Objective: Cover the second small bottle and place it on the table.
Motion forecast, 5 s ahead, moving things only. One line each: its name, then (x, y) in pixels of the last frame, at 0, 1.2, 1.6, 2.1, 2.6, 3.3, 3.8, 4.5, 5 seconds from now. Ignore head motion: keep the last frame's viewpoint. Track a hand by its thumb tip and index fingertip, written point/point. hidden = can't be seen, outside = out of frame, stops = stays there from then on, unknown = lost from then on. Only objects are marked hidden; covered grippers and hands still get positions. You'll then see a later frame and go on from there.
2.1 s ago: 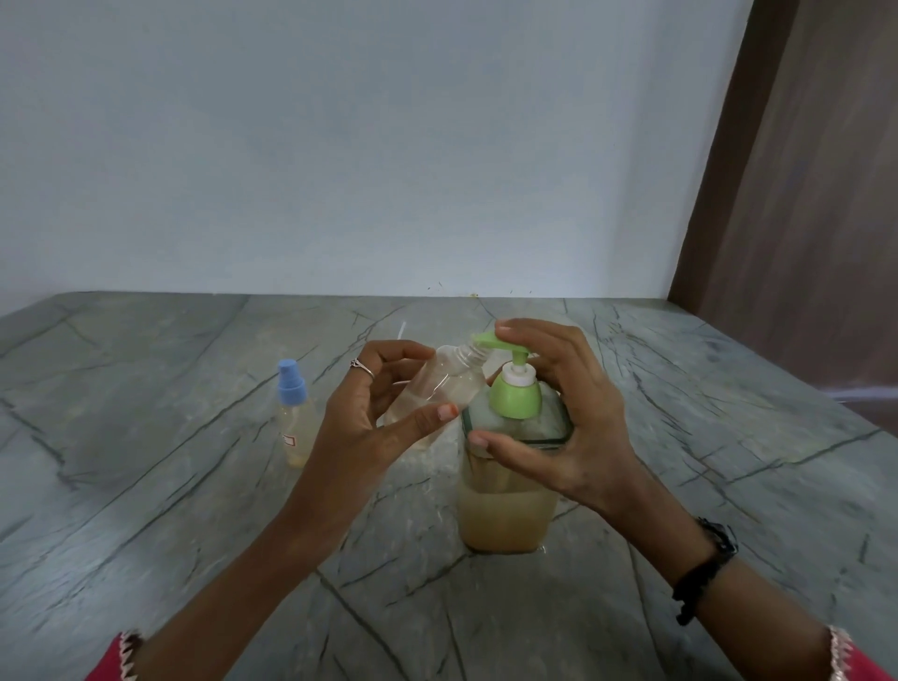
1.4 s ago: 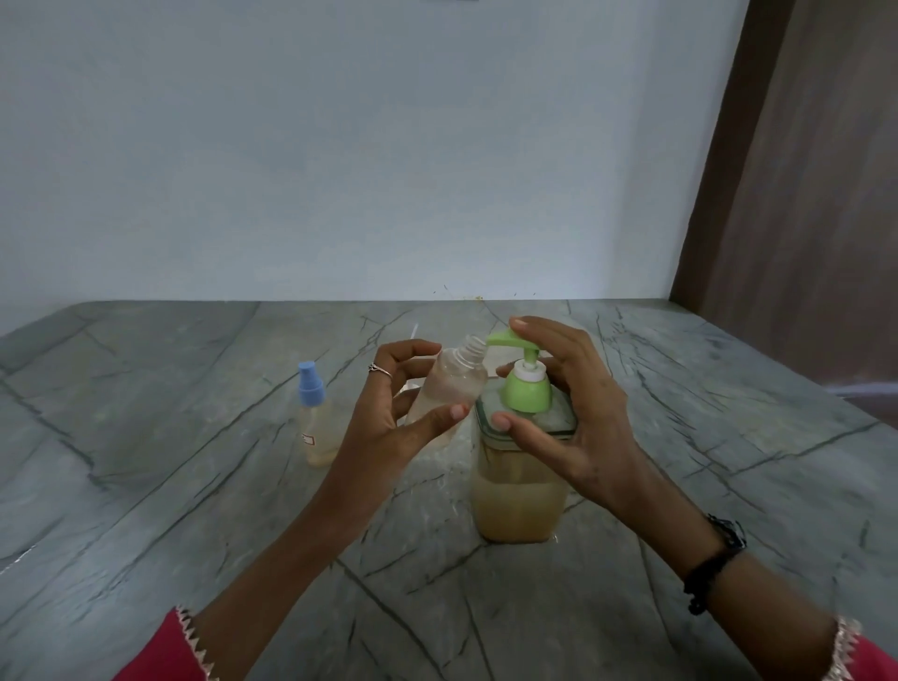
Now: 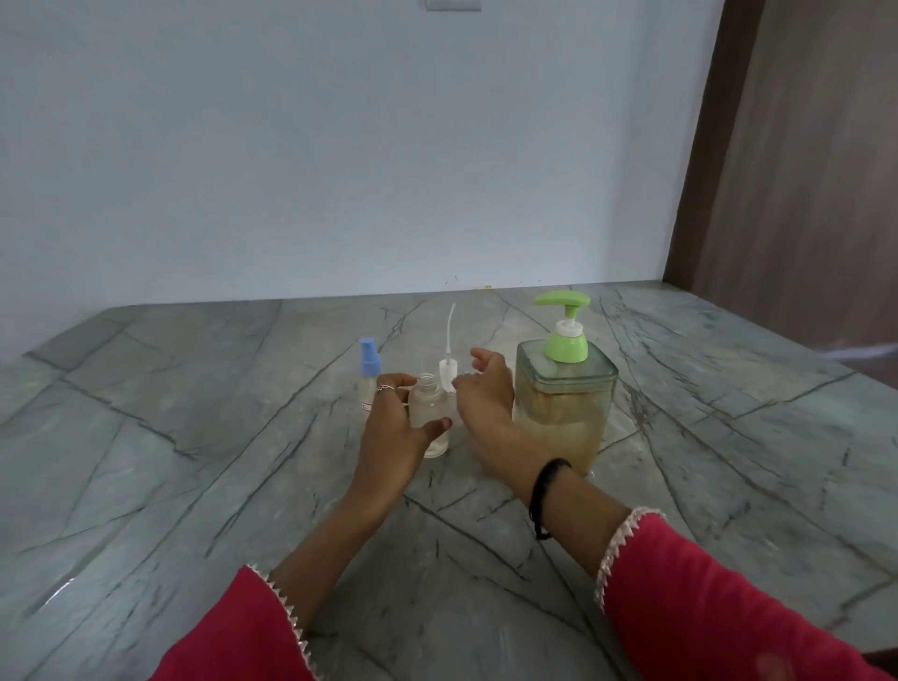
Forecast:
white spray cap with tube: (449, 372) (471, 338) (478, 344) (474, 330) (459, 299) (432, 361) stops
right hand: (461, 376)/(473, 346) (466, 344)/(474, 322) (468, 325)/(481, 338) (460, 310)/(479, 329) (441, 281)/(466, 304) (425, 348)/(421, 334) (402, 388)/(445, 334) (450, 367)/(464, 338) (429, 378)/(454, 339)

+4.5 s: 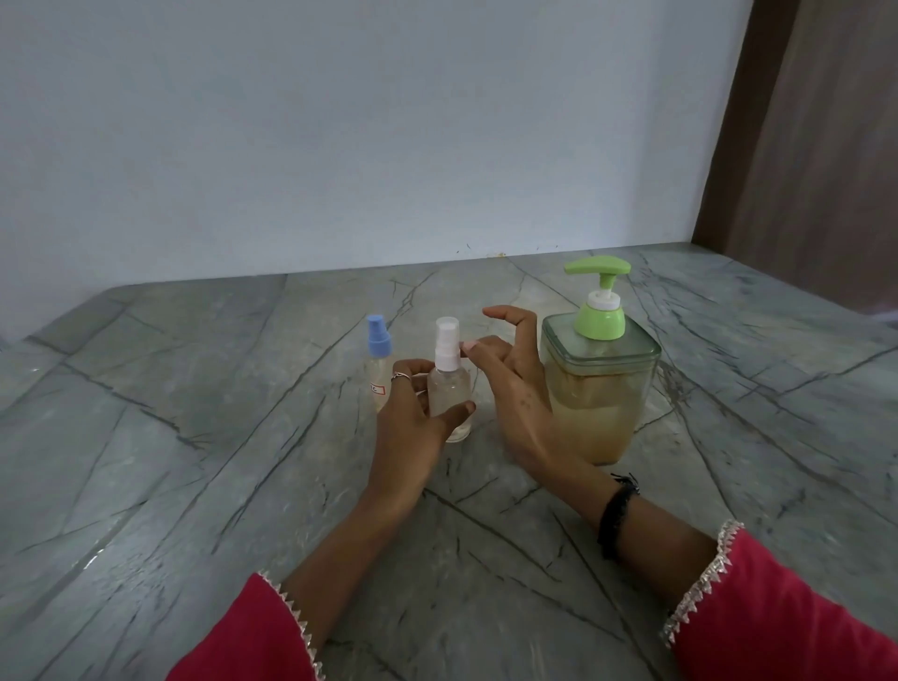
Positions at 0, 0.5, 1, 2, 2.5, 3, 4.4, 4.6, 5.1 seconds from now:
small clear plastic bottle: (449, 399) (447, 398) (448, 399) (451, 402) (448, 394) (448, 382) (443, 368) stops
white spray cap with tube: (448, 344) (445, 343) (446, 345) (450, 349) (445, 346) (444, 328) (439, 317) stops
left hand: (472, 393)/(439, 363) (472, 391)/(437, 360) (477, 391)/(438, 361) (483, 393)/(445, 373) (473, 414)/(436, 373) (440, 397)/(432, 394) (520, 404)/(512, 367) (572, 429)/(538, 353) (598, 414)/(562, 327)
right hand: (466, 345)/(481, 313) (444, 359)/(470, 314) (432, 363)/(465, 313) (430, 367)/(464, 336) (429, 409)/(448, 357) (442, 389)/(458, 342) (515, 403)/(513, 398) (588, 393)/(630, 372) (578, 391)/(641, 307)

